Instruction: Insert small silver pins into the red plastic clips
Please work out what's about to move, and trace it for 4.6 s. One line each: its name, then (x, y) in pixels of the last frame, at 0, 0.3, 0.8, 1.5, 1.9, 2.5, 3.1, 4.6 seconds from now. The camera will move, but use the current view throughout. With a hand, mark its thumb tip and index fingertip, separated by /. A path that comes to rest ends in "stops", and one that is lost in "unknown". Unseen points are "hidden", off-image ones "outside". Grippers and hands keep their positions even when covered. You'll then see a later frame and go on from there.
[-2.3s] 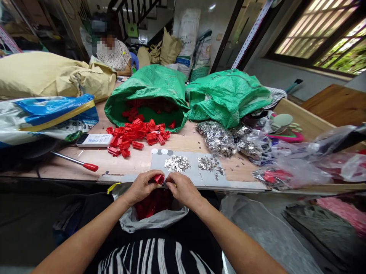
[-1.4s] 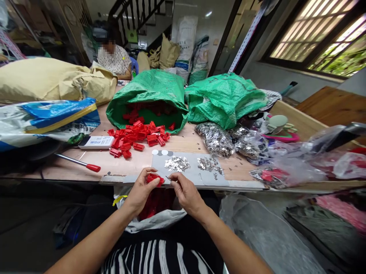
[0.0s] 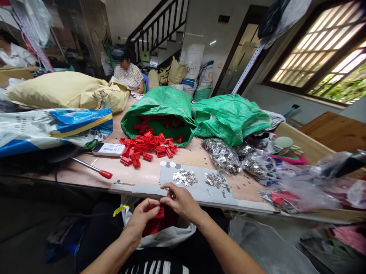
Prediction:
red plastic clip: (148, 157) (148, 157) (150, 167) (164, 203) (165, 201) (167, 202) (168, 204) (170, 212)
small yellow-handled metal pick: (166, 190) (178, 192) (197, 195) (223, 199) (231, 200) (192, 201) (181, 202) (182, 204)
left hand: (160, 206)/(159, 205) (158, 206)/(157, 204) (154, 199)/(150, 190) (169, 208)/(164, 198) (168, 207)/(164, 195) (171, 207)/(169, 195) (172, 208)/(171, 197) (172, 218)/(172, 206)
right hand: (162, 200)/(161, 189) (154, 173)/(152, 167) (152, 176)/(148, 173) (215, 195)/(213, 192) (226, 196)/(224, 197) (182, 201)/(183, 202) (178, 205)/(175, 205) (177, 214)/(180, 208)

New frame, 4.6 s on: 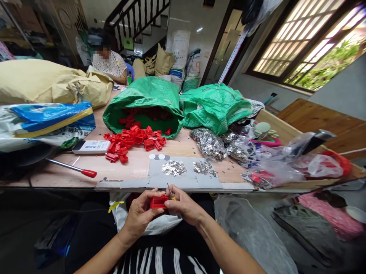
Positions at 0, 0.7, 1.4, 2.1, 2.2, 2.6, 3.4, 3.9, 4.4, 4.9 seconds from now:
red plastic clip: (160, 202) (149, 188) (153, 184) (156, 183) (154, 184) (156, 182) (156, 182) (151, 185) (151, 191) (152, 195)
small yellow-handled metal pick: (171, 193) (171, 185) (170, 178) (172, 181) (171, 181) (164, 186) (163, 187) (169, 185) (160, 190) (161, 186)
left hand: (162, 207)/(162, 196) (154, 191)/(151, 179) (157, 187)/(153, 175) (158, 187)/(155, 175) (159, 187)/(155, 177) (159, 186)/(160, 177) (160, 186)/(161, 178) (157, 186)/(155, 180) (148, 185)/(152, 185) (151, 189)/(151, 191)
right hand: (166, 203)/(169, 197) (169, 174)/(168, 173) (164, 181)/(167, 177) (168, 182)/(169, 182) (170, 183)/(167, 183) (168, 187)/(164, 185) (166, 188)/(161, 188) (171, 188)/(165, 184) (160, 194)/(152, 186) (163, 185)/(156, 186)

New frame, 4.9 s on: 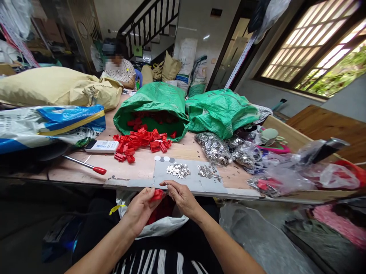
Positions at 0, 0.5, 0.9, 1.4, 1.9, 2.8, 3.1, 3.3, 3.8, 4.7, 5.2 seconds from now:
small yellow-handled metal pick: (165, 186) hidden hidden hidden hidden hidden hidden (142, 120) hidden hidden (168, 144)
pile of red plastic clips: (139, 142) (139, 142) (140, 140) (140, 140) (136, 147) (140, 156) (142, 155) (144, 154) (141, 152) stops
left hand: (156, 189)/(156, 190) (140, 187)/(139, 183) (133, 169)/(127, 156) (140, 160)/(129, 149) (142, 163)/(131, 150) (139, 160)/(121, 147) (139, 160)/(122, 148) (138, 160)/(123, 148) (138, 164)/(121, 151) (139, 160)/(123, 148) (136, 159)/(126, 151)
right hand: (168, 185)/(160, 186) (173, 154)/(170, 154) (164, 142)/(167, 136) (153, 151)/(152, 144) (134, 141)/(133, 139) (128, 152)/(128, 149) (137, 136)/(133, 135) (142, 123)/(141, 124) unknown

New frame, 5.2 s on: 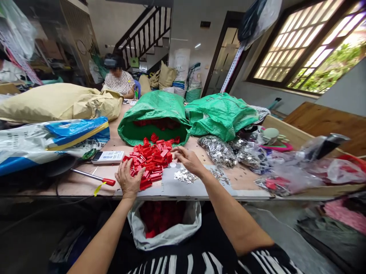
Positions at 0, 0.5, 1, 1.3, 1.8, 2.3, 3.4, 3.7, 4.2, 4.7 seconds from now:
red plastic clip: hidden hidden (159, 201) (169, 209) (174, 217) (175, 217) (178, 220) stops
left hand: (143, 168)/(132, 161) (143, 183)/(141, 182) (162, 200)/(156, 198) (173, 212)/(168, 198) (177, 218)/(174, 209) (175, 214)/(174, 206) (180, 213)/(175, 207) stops
right hand: (175, 153)/(171, 152) (220, 188)/(217, 192) (201, 179)/(199, 178) (218, 177)/(215, 177) (213, 180)/(211, 179) (213, 180)/(213, 182) (213, 182)/(212, 184) (214, 181)/(213, 182) (211, 182)/(207, 180) (209, 181)/(207, 181)

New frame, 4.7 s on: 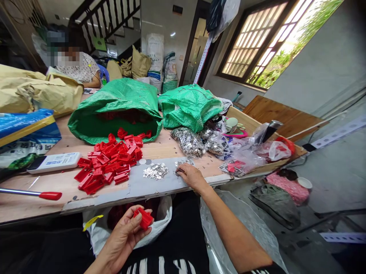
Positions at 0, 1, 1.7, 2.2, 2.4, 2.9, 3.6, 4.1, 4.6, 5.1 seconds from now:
red plastic clip: (144, 218) (132, 202) (132, 204) (134, 205) (136, 212) (136, 216) (131, 202) (128, 200) (130, 193) (135, 197)
small yellow-handled metal pick: hidden (149, 197) (145, 198) (151, 195) (149, 198) (152, 203) hidden hidden (156, 178) (151, 188)
left hand: (145, 213)/(141, 207) (139, 207)/(133, 194) (140, 208)/(134, 196) (140, 211)/(135, 199) (142, 215)/(139, 201) (142, 221)/(142, 207) (136, 204)/(131, 195) (132, 202)/(127, 194) (131, 195)/(128, 181) (136, 200)/(136, 185)
right hand: (179, 172)/(177, 171) (146, 202)/(145, 204) (143, 203)/(139, 207) (139, 204)/(146, 201) (138, 208)/(147, 203) (142, 217)/(147, 206) (154, 181)/(153, 180) (154, 175)/(154, 175) (146, 182)/(149, 182) (139, 197)/(146, 192)

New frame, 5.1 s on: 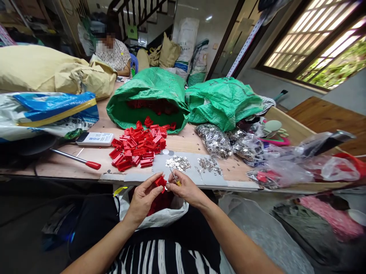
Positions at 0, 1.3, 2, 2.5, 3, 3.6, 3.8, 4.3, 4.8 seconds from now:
red plastic clip: (161, 183) (158, 183) (158, 181) (155, 176) (155, 176) (151, 176) (154, 179) (154, 185) hidden
small yellow-handled metal pick: (176, 179) (169, 187) (174, 180) (162, 180) (162, 179) (171, 178) (167, 180) (164, 184) (159, 170)
left hand: (162, 186)/(162, 173) (157, 182)/(157, 171) (163, 185)/(160, 174) (158, 180)/(159, 169) (158, 180)/(160, 172) (157, 180)/(156, 171) (153, 175)/(152, 176) (150, 179)/(155, 180) (152, 194)/(150, 196)
right hand: (165, 185)/(170, 181) (166, 189)/(162, 191) (165, 184)/(167, 178) (167, 181)/(162, 179) (165, 181)/(162, 181) (171, 180)/(165, 180) (168, 185)/(162, 178) (163, 186)/(156, 183) (156, 173)/(154, 170)

